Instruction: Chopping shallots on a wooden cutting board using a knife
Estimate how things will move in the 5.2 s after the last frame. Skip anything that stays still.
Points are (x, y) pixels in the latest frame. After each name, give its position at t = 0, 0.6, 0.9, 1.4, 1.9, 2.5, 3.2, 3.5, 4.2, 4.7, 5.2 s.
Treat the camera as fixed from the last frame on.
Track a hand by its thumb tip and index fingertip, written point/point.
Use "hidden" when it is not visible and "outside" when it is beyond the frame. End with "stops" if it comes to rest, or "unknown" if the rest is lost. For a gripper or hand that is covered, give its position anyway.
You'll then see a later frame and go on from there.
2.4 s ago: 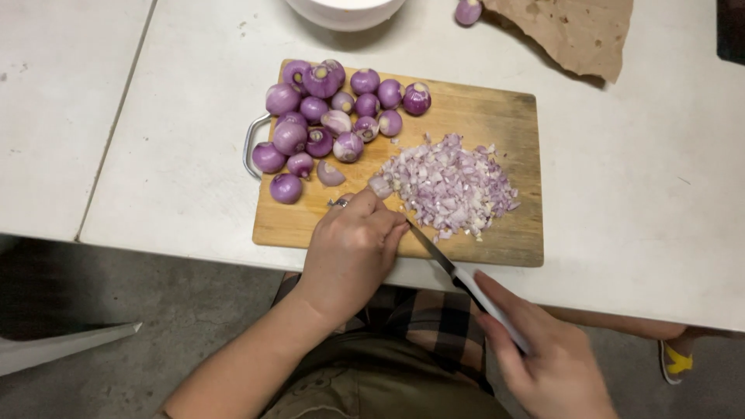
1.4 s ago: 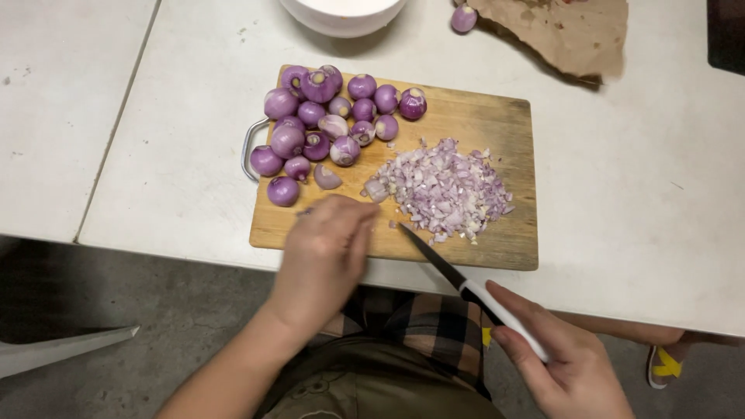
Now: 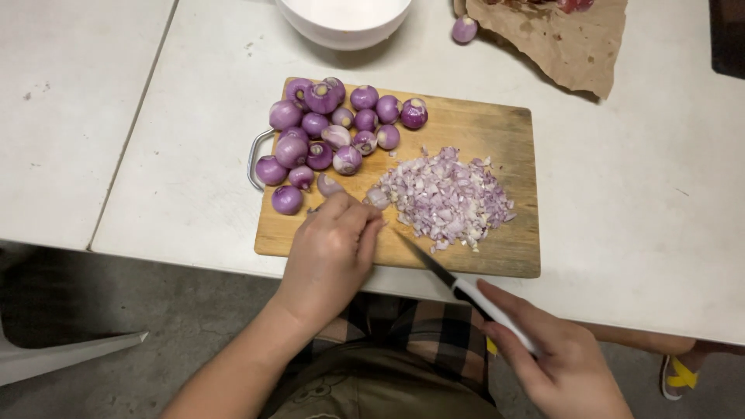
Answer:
knife with black and white handle: (461, 287) (459, 267) (447, 259) (435, 253) (442, 265) (432, 256) (447, 260) (434, 260) (405, 235) (449, 269) (516, 238)
left hand: (377, 221)/(375, 218) (390, 217)/(387, 194) (389, 211)/(384, 201) (387, 208)/(383, 204) (385, 212)/(383, 206) (385, 209)/(379, 207) (384, 214)/(377, 210) (384, 215)/(378, 207) (379, 213)/(380, 213) (382, 216)/(382, 214) (426, 168)/(460, 164)
right hand: (496, 334)/(484, 286) (482, 312)/(479, 265) (468, 305)/(465, 260) (454, 296)/(451, 250) (464, 306)/(457, 263) (451, 301)/(448, 256) (471, 303)/(466, 257) (458, 306)/(454, 258) (423, 279)/(423, 237) (477, 311)/(468, 266) (537, 288)/(542, 248)

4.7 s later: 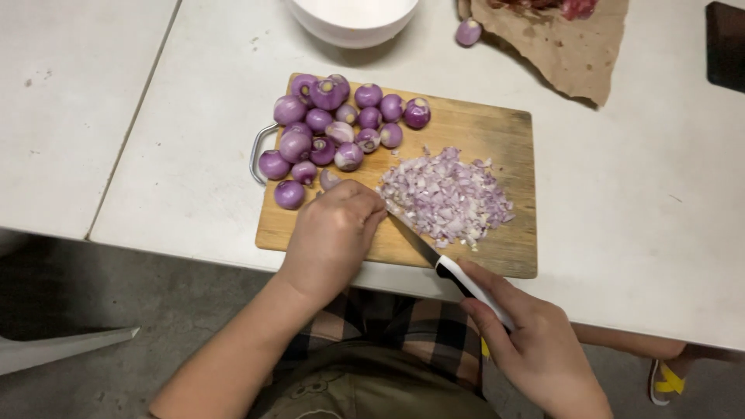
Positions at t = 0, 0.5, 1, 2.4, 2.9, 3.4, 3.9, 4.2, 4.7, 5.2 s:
knife with black and white handle: (446, 267) (514, 237) (540, 247) (446, 253) (445, 254) (443, 257) (439, 258) (438, 256) (430, 261) (577, 220)
pale purple shallot wedge: (329, 179) (329, 179) (329, 179) (342, 186) (353, 198) (363, 210) (363, 210) stops
left hand: (382, 212)/(382, 210) (428, 165)/(461, 162) (478, 201)/(478, 194) (339, 182)/(319, 188) (369, 213)/(358, 211) (366, 219)/(362, 200) (357, 203)/(347, 209) (343, 202)/(339, 210) (339, 200)/(335, 204) (487, 103)/(474, 103)
right hand: (472, 308)/(465, 264) (532, 287)/(538, 248) (554, 295)/(567, 256) (476, 300)/(472, 255) (475, 298)/(470, 255) (472, 299)/(467, 257) (470, 300)/(464, 258) (469, 298)/(463, 257) (459, 302)/(453, 261) (592, 265)/(604, 234)

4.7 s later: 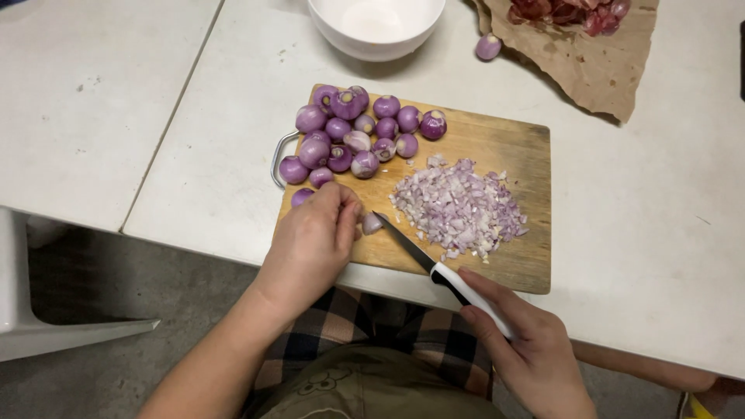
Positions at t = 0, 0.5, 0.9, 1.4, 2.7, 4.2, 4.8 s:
knife with black and white handle: (441, 272) (594, 238) (620, 238) (621, 235) (450, 272) (440, 269) (462, 277)
left hand: (355, 208)/(351, 212) (502, 119)/(489, 119) outside outside (380, 228)/(382, 220) (381, 229)/(381, 220) (379, 233)/(373, 220)
right hand: (469, 314)/(465, 273) (608, 284)/(623, 253) (627, 282)/(641, 253) (627, 281)/(639, 254) (475, 314)/(469, 274) (465, 310)/(455, 272) (492, 324)/(484, 283)

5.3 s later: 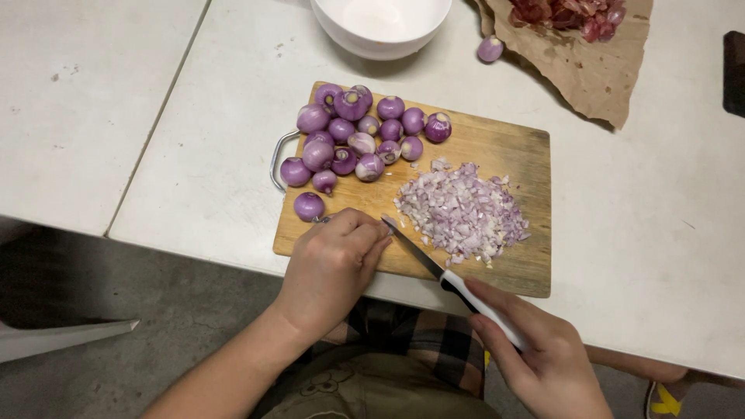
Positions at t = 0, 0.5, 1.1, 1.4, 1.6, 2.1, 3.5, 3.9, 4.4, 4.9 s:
knife with black and white handle: (452, 280) (448, 282) (441, 277) (433, 276) (442, 285) (453, 283) (472, 290) (453, 286) (456, 291) (460, 293)
pale purple shallot wedge: (387, 225) (390, 227) (386, 225) (386, 226) (378, 218) (359, 198) stops
left hand: (387, 236)/(379, 238) (389, 237)/(381, 233) (382, 238)/(382, 237) (381, 234)/(377, 236) (353, 212)/(347, 224) (382, 246)/(388, 228) (396, 240)/(401, 223) (402, 241)/(396, 238) (400, 244)/(397, 240) (403, 235)/(402, 235)
right hand: (478, 326)/(470, 286) (473, 324)/(464, 284) (466, 321)/(459, 282) (455, 318)/(449, 276) (468, 328)/(459, 286) (480, 324)/(472, 284) (497, 334)/(493, 295) (470, 334)/(473, 293) (473, 339)/(476, 298) (480, 344)/(481, 301)

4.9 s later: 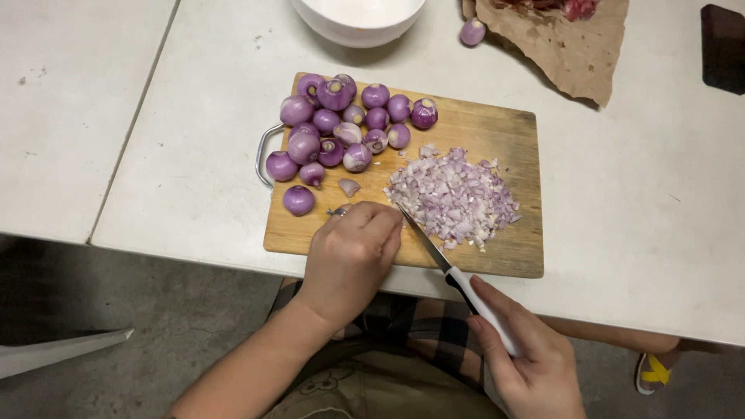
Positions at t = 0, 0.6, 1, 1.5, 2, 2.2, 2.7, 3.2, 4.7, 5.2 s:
knife with black and white handle: (455, 276) (442, 271) (461, 271) (439, 258) (467, 272) (457, 275) (446, 271) (444, 270) (437, 259) (455, 247)
left hand: (395, 221)/(394, 221) (399, 222)/(394, 221) (402, 219)/(398, 219) (400, 220)/(400, 222) (396, 222)/(399, 216) (396, 222)/(398, 218) (393, 224)/(394, 226) (389, 225)/(393, 224) (356, 197)/(386, 182) (370, 201)/(379, 193)
right hand: (478, 324)/(477, 282) (458, 319)/(458, 277) (484, 320)/(484, 274) (458, 303)/(456, 261) (491, 320)/(489, 275) (481, 323)/(477, 279) (466, 316)/(463, 276) (468, 316)/(465, 273) (460, 299)/(452, 260) (473, 287)/(468, 246)

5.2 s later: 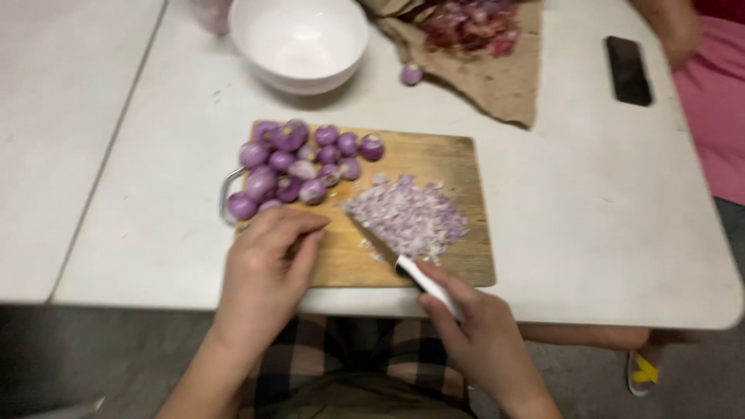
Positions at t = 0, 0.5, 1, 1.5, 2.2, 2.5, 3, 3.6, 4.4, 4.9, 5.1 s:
knife with black and white handle: (405, 265) (440, 266) (471, 256) (505, 280) (470, 257) (470, 260) (443, 275) (403, 286) (398, 282) (385, 280) (386, 281)
pale purple shallot wedge: (308, 222) (308, 222) (308, 222) (308, 222) (308, 222) (314, 226) (325, 234) (338, 243) stops
left hand: (318, 230)/(326, 222) (326, 229)/(331, 222) (414, 260)/(458, 235) (401, 241)/(436, 212) (408, 257)/(427, 212) (339, 225)/(344, 220) (296, 234)/(298, 221) (330, 251)/(333, 241) stops
right hand: (424, 300)/(417, 263) (457, 307)/(451, 267) (494, 295)/(499, 273) (528, 322)/(535, 290) (482, 302)/(485, 264) (491, 301)/(491, 267) (469, 316)/(465, 281) (430, 322)/(420, 287) (426, 319)/(415, 282) (410, 319)/(401, 282) (413, 319)/(403, 280)

